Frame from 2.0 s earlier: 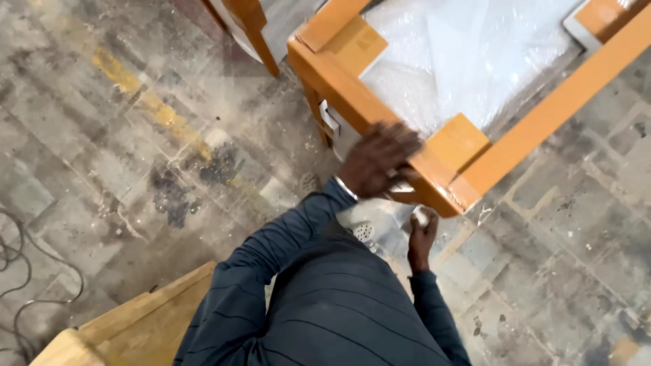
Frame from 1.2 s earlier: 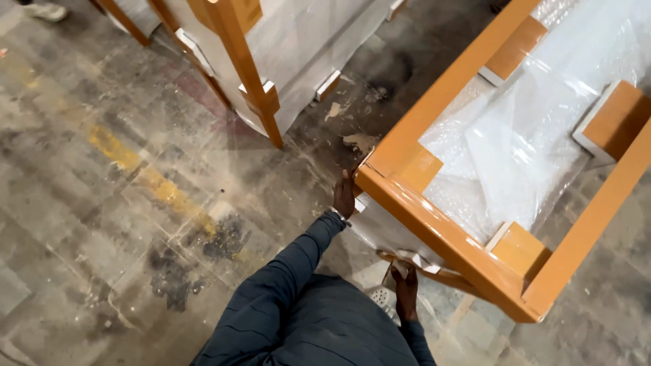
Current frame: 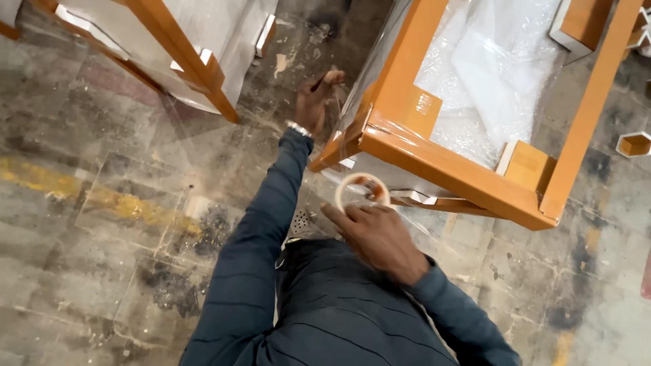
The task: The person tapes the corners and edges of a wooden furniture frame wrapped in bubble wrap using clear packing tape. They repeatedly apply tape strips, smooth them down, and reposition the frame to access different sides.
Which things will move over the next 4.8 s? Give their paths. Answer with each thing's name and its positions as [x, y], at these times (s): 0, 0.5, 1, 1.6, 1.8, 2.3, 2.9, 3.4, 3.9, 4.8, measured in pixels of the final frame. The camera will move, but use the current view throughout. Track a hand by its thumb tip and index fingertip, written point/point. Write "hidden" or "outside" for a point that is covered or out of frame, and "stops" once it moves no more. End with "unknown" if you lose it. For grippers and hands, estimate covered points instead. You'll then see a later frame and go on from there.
roll of clear packing tape: [362, 194] [354, 168] [357, 167] [351, 164] [352, 163] [389, 177] [404, 185] [473, 210] [565, 201] [548, 196]
left hand: [330, 78]/[338, 73] [382, 65]/[377, 49] [411, 48]/[392, 25] [347, 167]/[348, 140] [350, 180]/[359, 169] [358, 141]/[341, 114] [378, 162]/[360, 120] [320, 113]/[330, 96] [305, 137]/[311, 108] [476, 212]/[443, 211]
right hand: [339, 234]/[325, 204] [328, 194]/[323, 179] [335, 193]/[325, 174] [336, 196]/[325, 181] [342, 194]/[327, 179] [363, 203]/[359, 196] [389, 211]/[382, 199] [469, 239]/[457, 228] [550, 222]/[550, 221] [539, 224]/[534, 225]

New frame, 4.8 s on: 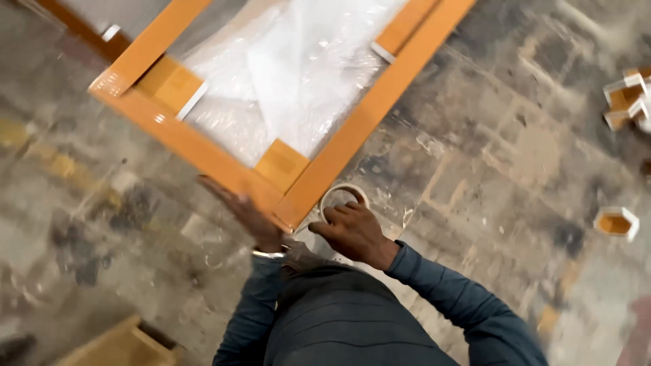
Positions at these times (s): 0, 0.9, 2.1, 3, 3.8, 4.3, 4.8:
roll of clear packing tape: [344, 203] [358, 142] [433, 126] [417, 284] [397, 261] [399, 247] [398, 243]
left hand: [239, 190]/[203, 178] [332, 179]/[330, 165] [376, 104]/[381, 98] [415, 122]/[388, 112] [340, 190]/[340, 150] [254, 101]/[224, 68] [213, 34]/[174, 32]
right hand: [326, 230]/[317, 228] [349, 176]/[346, 167] [408, 130]/[407, 127] [428, 274]/[425, 273] [405, 249]/[402, 249] [403, 235]/[400, 233] [404, 233]/[400, 232]

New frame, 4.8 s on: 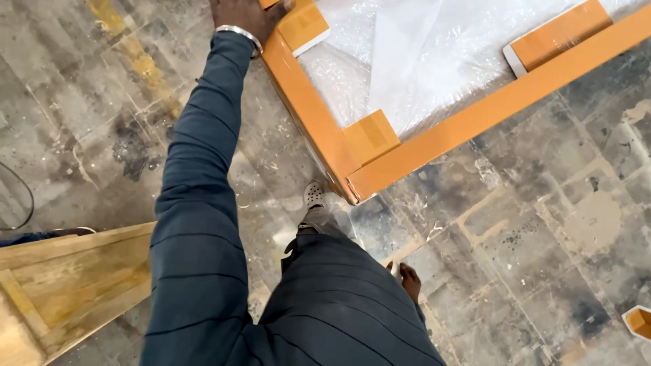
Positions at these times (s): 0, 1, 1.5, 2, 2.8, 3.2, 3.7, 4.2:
roll of clear packing tape: [396, 270] [382, 278] [379, 277] [376, 259] [373, 289] [365, 283] [319, 224] [204, 145]
left hand: [293, 7]/outside [323, 150]/[338, 121] [252, 7]/outside [261, 22]/[243, 11] [371, 171]/[366, 156] [389, 169]/[381, 150] [281, 187]/[281, 163] [205, 154]/[216, 154]
right hand: [405, 263]/[402, 261] [388, 265]/[385, 263] [387, 265]/[385, 263] [384, 250]/[382, 247] [378, 282]/[375, 278] [370, 272]/[367, 271] [319, 214]/[320, 211] [189, 141]/[190, 140]

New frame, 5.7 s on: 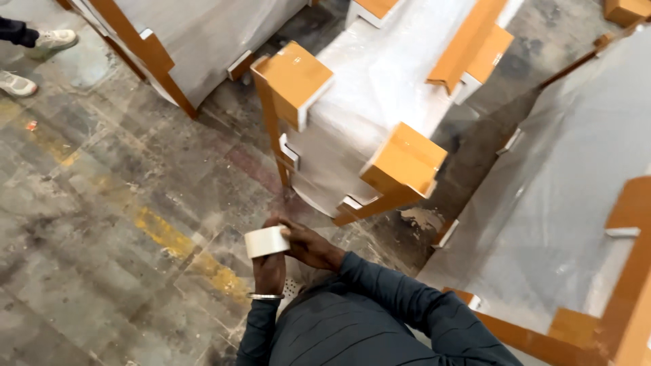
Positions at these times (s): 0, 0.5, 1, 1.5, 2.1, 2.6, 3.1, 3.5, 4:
roll of clear packing tape: [267, 241] [226, 195] [197, 138] [216, 73] [294, 38] outside outside outside outside
left hand: [275, 241]/[269, 220] [252, 147]/[247, 137] [232, 109]/[235, 106] [258, 68]/[263, 69] [332, 48]/[337, 52] outside outside outside outside
right hand: [286, 230]/[272, 217] [238, 180]/[235, 170] [243, 88]/[259, 79] [257, 28]/[272, 19] [357, 40]/[380, 30] [351, 31]/[363, 30] [367, 28]/[374, 30] [378, 28]/[384, 30] [388, 28]/[398, 31]

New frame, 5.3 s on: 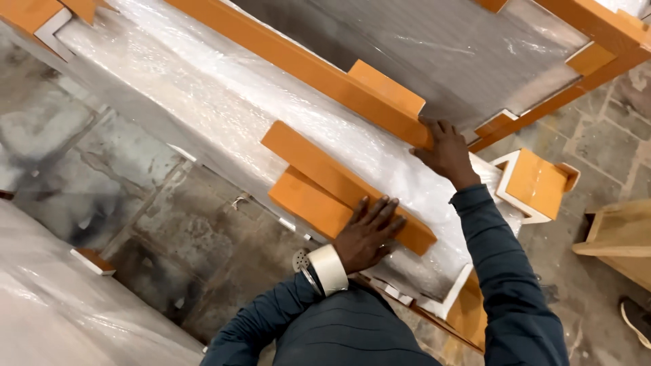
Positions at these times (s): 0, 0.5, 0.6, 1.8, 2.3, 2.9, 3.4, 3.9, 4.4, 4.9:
roll of clear packing tape: [328, 269] [330, 271] [325, 270] [293, 284] [276, 292] outside [434, 264] [519, 153] [567, 29] outside
short orange cardboard edge protector: [349, 187] [348, 187] [343, 184] [319, 213] [345, 204] stops
left hand: [393, 250]/[403, 215] [397, 252]/[402, 215] [395, 249]/[398, 211] [301, 212]/[270, 193] [248, 248]/[210, 233] [402, 342]/[385, 334] [434, 225]/[428, 226] [484, 118]/[481, 116] [576, 15]/[575, 4] outside
right hand: [411, 151]/[423, 116] [416, 151]/[424, 116] [429, 159]/[439, 124] [523, 316]/[525, 293] [496, 273]/[488, 248] [514, 241]/[496, 222] [565, 202]/[545, 188] [573, 156]/[564, 121] [587, 45]/[585, 11] outside

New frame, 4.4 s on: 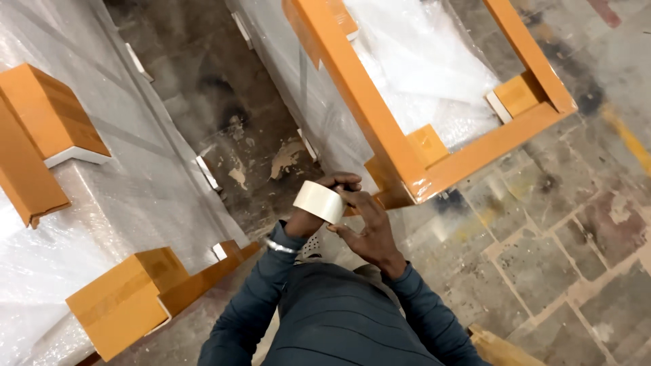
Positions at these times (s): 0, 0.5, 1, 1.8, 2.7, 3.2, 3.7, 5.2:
roll of clear packing tape: [319, 201] [464, 92] [486, 61] [481, 61] [478, 59] [384, 168] [242, 348] outside
long orange cardboard edge protector: [22, 168] [22, 168] [22, 168] [22, 168] [22, 168] [22, 168] [22, 168] [11, 128]
left hand: [341, 190]/[352, 177] [377, 129]/[351, 105] [347, 63]/[303, 39] [330, 65]/[293, 37] [354, 89]/[306, 71] [363, 217]/[352, 198] [239, 354]/[236, 328] [115, 308]/[75, 291]
right hand: [329, 229]/[341, 192] [469, 118]/[491, 91] [485, 83]/[507, 57] [477, 82]/[498, 51] [474, 79]/[496, 57] [401, 186]/[413, 157] [272, 356]/[251, 339] [17, 183]/[27, 131]

